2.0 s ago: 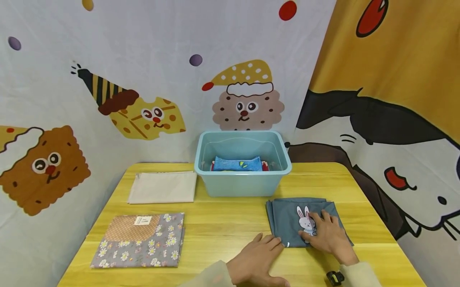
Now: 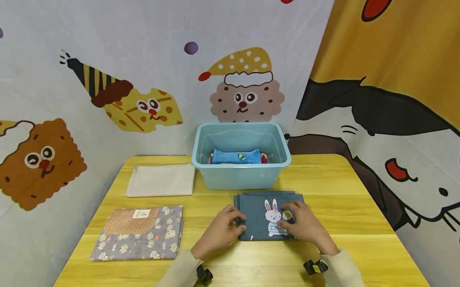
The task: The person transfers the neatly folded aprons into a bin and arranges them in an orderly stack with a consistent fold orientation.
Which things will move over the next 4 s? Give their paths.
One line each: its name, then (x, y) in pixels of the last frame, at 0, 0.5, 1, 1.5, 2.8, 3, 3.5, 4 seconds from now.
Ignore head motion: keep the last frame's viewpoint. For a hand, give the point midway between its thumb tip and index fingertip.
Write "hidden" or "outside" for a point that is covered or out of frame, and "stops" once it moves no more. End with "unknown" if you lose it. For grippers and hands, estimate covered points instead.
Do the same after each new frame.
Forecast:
folded dark teal apron with rabbit print: (272, 216) (273, 216) (273, 216) (273, 216) (268, 217) (267, 216) (263, 215) (261, 210)
left hand: (248, 225) (242, 211) (243, 213) (242, 210) (235, 208) (232, 207) (227, 204) (223, 199)
right hand: (282, 216) (297, 203) (301, 206) (305, 210) (301, 207) (300, 207) (297, 204) (297, 199)

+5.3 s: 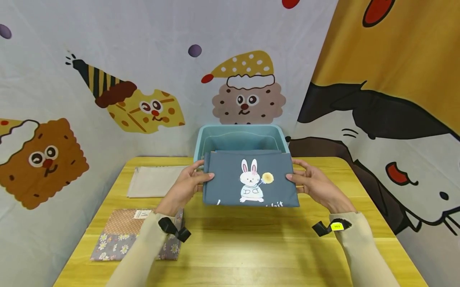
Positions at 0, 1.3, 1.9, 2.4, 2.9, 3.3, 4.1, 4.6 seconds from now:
folded dark teal apron with rabbit print: (250, 179) (241, 147) (240, 142) (239, 162) stops
left hand: (210, 166) (206, 138) (211, 134) (206, 125) (205, 129) (196, 140) (174, 158) (155, 173)
right hand: (288, 168) (277, 136) (274, 132) (273, 131) (268, 134) (262, 142) (240, 158) unknown

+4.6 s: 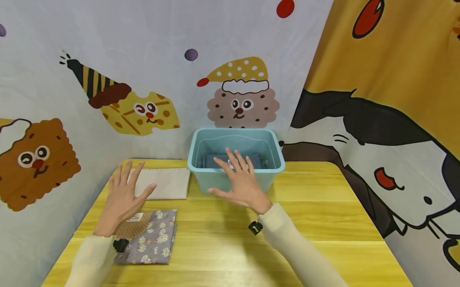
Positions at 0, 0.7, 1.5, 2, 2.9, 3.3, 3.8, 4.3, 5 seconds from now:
folded purple floral apron: (137, 237) (137, 237) (132, 236) (135, 236) (148, 236) (158, 235) (170, 233) (184, 233) (203, 231)
left hand: (149, 175) (125, 194) (122, 224) (124, 226) (143, 225) (153, 224) (165, 223) (178, 222) (199, 222)

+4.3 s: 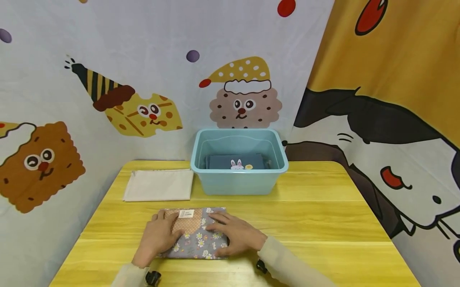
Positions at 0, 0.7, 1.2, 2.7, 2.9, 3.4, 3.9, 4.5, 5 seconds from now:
folded purple floral apron: (187, 234) (206, 232) (221, 231) (231, 230) (231, 229) (231, 229) (230, 228) (231, 226) (232, 219)
left hand: (181, 223) (202, 223) (216, 222) (201, 217) (201, 219) (199, 217) (199, 216) (198, 210) (198, 203)
right hand: (210, 243) (233, 242) (250, 240) (265, 215) (265, 216) (265, 220) (263, 220) (265, 215) (270, 204)

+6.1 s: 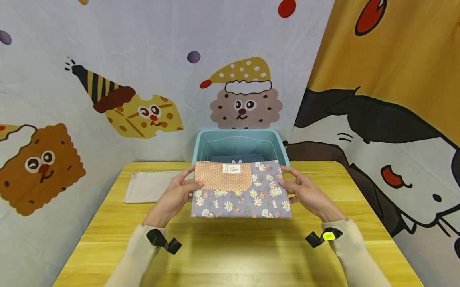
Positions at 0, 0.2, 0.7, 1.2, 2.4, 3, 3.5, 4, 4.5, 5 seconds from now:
folded purple floral apron: (240, 190) (241, 182) (241, 166) (243, 152) (243, 163) stops
left hand: (202, 173) (202, 166) (203, 150) (207, 137) (207, 131) (200, 139) (185, 149) (169, 156) (159, 162) (152, 169)
right hand: (280, 174) (280, 166) (280, 151) (278, 139) (274, 135) (257, 145) (232, 157) (207, 172) (185, 187) (172, 200)

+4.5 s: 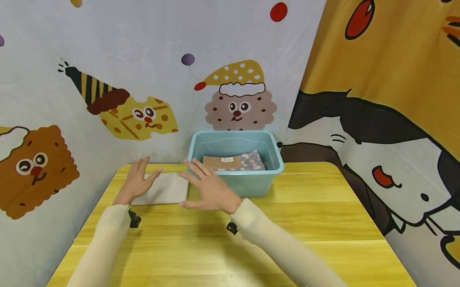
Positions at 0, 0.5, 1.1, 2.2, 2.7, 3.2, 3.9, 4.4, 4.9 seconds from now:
folded white apron: (158, 189) (158, 189) (155, 189) (158, 195) (159, 201) (160, 206) (161, 213) (164, 218) (170, 223)
left hand: (154, 163) (147, 171) (148, 183) (150, 193) (150, 200) (151, 204) (153, 210) (157, 216) (162, 220)
right hand: (179, 189) (166, 202) (168, 213) (174, 223) (175, 231) (176, 237) (180, 246) (186, 251) (192, 256)

